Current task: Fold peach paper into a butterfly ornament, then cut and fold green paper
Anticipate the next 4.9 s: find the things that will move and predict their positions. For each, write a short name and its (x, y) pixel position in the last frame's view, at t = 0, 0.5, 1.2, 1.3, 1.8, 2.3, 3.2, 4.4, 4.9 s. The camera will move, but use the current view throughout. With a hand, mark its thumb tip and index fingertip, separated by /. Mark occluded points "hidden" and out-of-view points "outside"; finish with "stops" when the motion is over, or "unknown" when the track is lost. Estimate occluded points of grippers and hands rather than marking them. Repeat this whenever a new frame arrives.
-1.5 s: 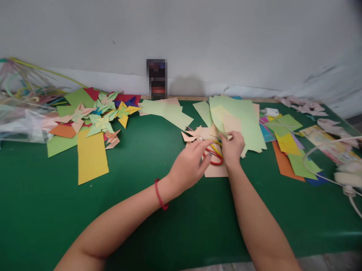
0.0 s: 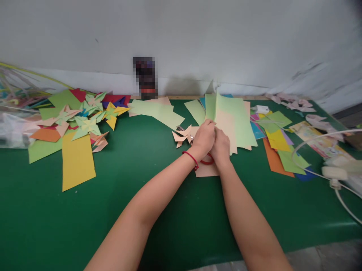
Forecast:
light green paper sheet: (218, 111) (202, 100) (167, 156) (165, 157) (157, 151) (138, 123) (157, 164) (157, 150) (160, 158)
left hand: (211, 130)/(220, 126) (184, 129)/(196, 117) (135, 163)/(139, 156) (135, 164)/(140, 156) (123, 160)/(128, 148) (119, 156)/(120, 143) (124, 162)/(134, 159) (136, 179)/(150, 175) (135, 184)/(151, 182)
right hand: (215, 133)/(212, 128) (216, 133)/(217, 130) (202, 141)/(195, 134) (199, 142)/(192, 137) (199, 145)/(194, 139) (187, 149)/(190, 132) (171, 182)/(165, 185) (184, 173)/(166, 169) (190, 174)/(167, 167)

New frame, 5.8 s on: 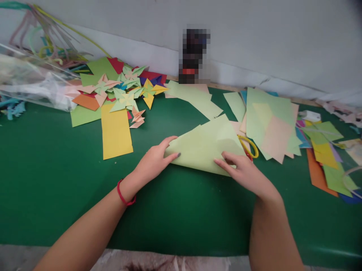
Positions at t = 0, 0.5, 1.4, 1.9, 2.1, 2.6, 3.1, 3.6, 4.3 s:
light green paper sheet: (206, 148) (205, 149) (207, 165) stops
left hand: (178, 153)/(177, 138) (194, 171)/(197, 153) (192, 184)/(192, 162) (194, 187)/(200, 165) (196, 192)/(200, 166) (197, 191)/(199, 166) stops
right hand: (217, 161)/(232, 169) (215, 156)/(226, 167) (220, 172)/(226, 180) (211, 157)/(216, 164) (211, 156)/(215, 164) (206, 146)/(210, 151) (206, 144)/(210, 149) stops

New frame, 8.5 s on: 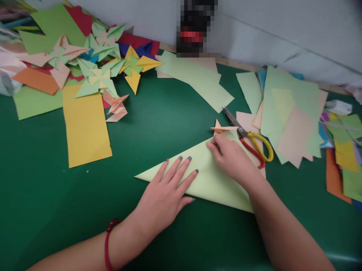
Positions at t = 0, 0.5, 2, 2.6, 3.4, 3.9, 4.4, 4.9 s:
left hand: (193, 197)/(197, 172) (191, 193)/(196, 172) (189, 192)/(196, 173) (187, 208)/(192, 177) stops

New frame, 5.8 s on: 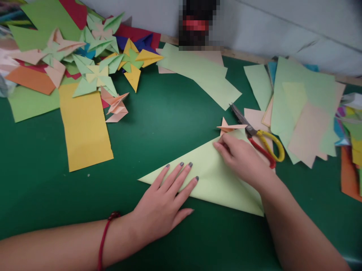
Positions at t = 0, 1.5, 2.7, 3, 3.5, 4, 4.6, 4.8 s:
left hand: (193, 210)/(197, 181) (192, 209)/(198, 180) (175, 228)/(181, 189) unknown

